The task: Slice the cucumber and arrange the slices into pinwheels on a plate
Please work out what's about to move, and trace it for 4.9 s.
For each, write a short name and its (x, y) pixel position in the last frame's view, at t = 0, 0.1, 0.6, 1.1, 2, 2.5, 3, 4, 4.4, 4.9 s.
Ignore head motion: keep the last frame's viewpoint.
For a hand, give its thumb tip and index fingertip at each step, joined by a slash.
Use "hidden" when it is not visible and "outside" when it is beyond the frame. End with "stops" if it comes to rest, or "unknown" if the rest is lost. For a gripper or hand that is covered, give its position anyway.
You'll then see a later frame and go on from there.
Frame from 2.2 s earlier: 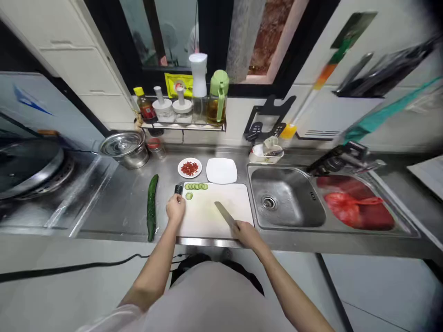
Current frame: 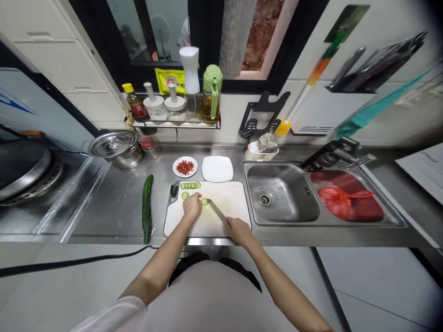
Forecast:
kitchen knife: (219, 213) (217, 213) (216, 214) (215, 213) (213, 213) (214, 213) (213, 212) (225, 218) (229, 208) (226, 206)
round cucumber slice: (204, 201) (204, 201) (205, 201) (205, 201) (205, 201) (205, 201) (204, 202) (205, 202) (205, 203) (183, 199)
left hand: (197, 200)/(201, 197) (198, 200)/(201, 197) (198, 200)/(201, 198) (199, 199)/(201, 198) (200, 199)/(201, 198) (200, 199)/(201, 198) (200, 199)/(201, 198) (203, 202)/(203, 199) (203, 201)/(204, 200) (183, 199)/(183, 198)
right hand: (227, 222)/(228, 225) (225, 223)/(226, 225) (224, 222)/(224, 224) (223, 221)/(223, 223) (224, 223)/(222, 223) (224, 223)/(222, 223) (224, 223)/(222, 223) (234, 229)/(234, 229) (236, 218)/(237, 219) (233, 216)/(234, 216)

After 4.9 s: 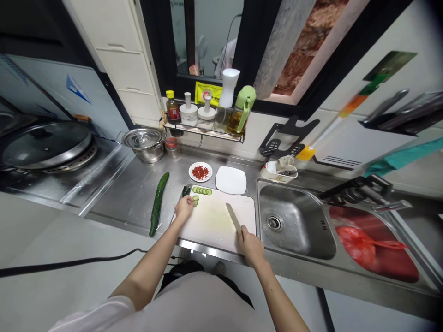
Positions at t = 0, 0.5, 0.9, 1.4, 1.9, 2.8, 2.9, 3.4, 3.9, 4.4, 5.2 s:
kitchen knife: (234, 219) (234, 220) (236, 222) (237, 223) (237, 222) (234, 222) (231, 224) (226, 227) stops
round cucumber slice: (209, 192) (209, 192) (209, 192) (210, 191) (214, 204) (216, 211) stops
left hand: (193, 202)/(193, 201) (189, 201)/(191, 200) (204, 195)/(204, 192) (209, 190)/(209, 189) (210, 202)/(211, 200) (211, 217)/(211, 211) (211, 215)/(212, 208) (214, 213)/(214, 207) stops
right hand: (240, 231)/(240, 231) (239, 233)/(240, 231) (244, 235)/(242, 229) (246, 234)/(244, 231) (244, 235)/(243, 235) (243, 237)/(241, 236) (240, 239)/(238, 238) (234, 241)/(232, 240) stops

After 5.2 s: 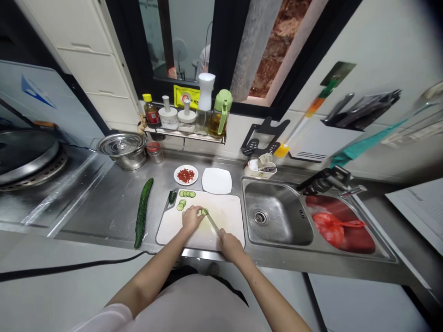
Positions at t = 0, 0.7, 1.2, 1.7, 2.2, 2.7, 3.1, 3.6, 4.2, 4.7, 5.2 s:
kitchen knife: (215, 226) (216, 227) (216, 226) (225, 230) (225, 223) (224, 223) (223, 223) (224, 223) (223, 223) (222, 223) (218, 222)
round cucumber slice: (205, 211) (205, 211) (205, 211) (206, 211) (182, 209) (181, 206) (177, 209) stops
round cucumber slice: (192, 195) (192, 195) (192, 195) (192, 195) (192, 195) (192, 195) (192, 195) (195, 194) (202, 210) stops
left hand: (203, 214)/(202, 209) (203, 214)/(203, 210) (203, 214)/(203, 210) (203, 214)/(203, 209) (182, 208)/(181, 207) (183, 204)/(183, 200) (193, 194)/(192, 190) (194, 193)/(194, 194) (197, 210)/(198, 206) stops
right hand: (224, 239)/(220, 236) (226, 241)/(222, 238) (227, 242)/(223, 238) (234, 242)/(230, 240) (233, 235)/(229, 235) unknown

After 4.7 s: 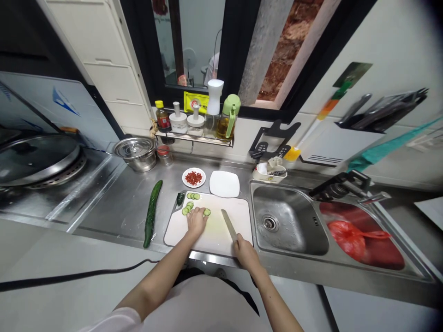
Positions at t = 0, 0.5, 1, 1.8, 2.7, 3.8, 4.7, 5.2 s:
kitchen knife: (230, 227) (226, 226) (219, 227) (218, 225) (218, 225) (218, 226) (229, 237) (233, 229)
right hand: (237, 242)/(236, 241) (235, 241)/(233, 241) (229, 240)/(226, 240) (229, 238)/(226, 236) (229, 237)/(225, 236) (230, 239)/(226, 237) (240, 249)/(237, 249) (241, 243)/(239, 242)

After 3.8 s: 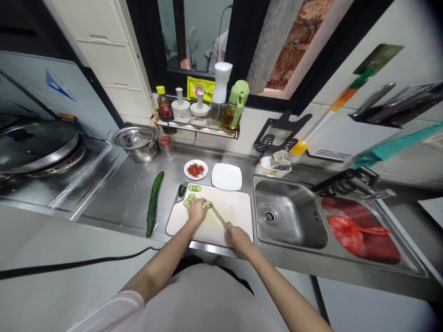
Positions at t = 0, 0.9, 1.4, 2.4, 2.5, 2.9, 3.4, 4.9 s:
kitchen knife: (220, 219) (230, 229) (235, 222) (232, 219) stops
round cucumber slice: (209, 204) (209, 205) (209, 205) (191, 207) (188, 206) (186, 205) hidden (186, 206)
round cucumber slice: (199, 188) (199, 188) (199, 188) (199, 188) (199, 188) (199, 188) (199, 188) (212, 205)
left hand: (207, 205)/(206, 202) (208, 206)/(206, 202) (208, 205)/(206, 202) (191, 208)/(190, 207) (187, 207)/(186, 205) (183, 206)/(184, 202) (194, 196)/(194, 191) (208, 205)/(208, 202)
right hand: (231, 232)/(228, 230) (241, 241)/(238, 241) (242, 235)/(240, 235) (239, 232)/(237, 232) stops

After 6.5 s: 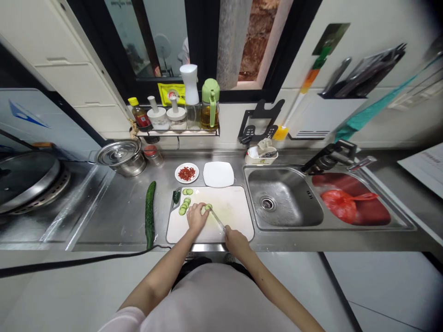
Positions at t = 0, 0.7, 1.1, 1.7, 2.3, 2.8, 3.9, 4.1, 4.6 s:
kitchen knife: (219, 220) (217, 221) (218, 221) (219, 221) (218, 220) (220, 222) (232, 219) (234, 212) (234, 210)
right hand: (229, 234)/(226, 233) (228, 236)/(223, 232) (229, 234)/(224, 230) (230, 236)/(225, 232) (229, 235)/(224, 231) (233, 240)/(228, 235) (243, 232)/(239, 230) (242, 225)/(240, 222) (241, 223)/(239, 220)

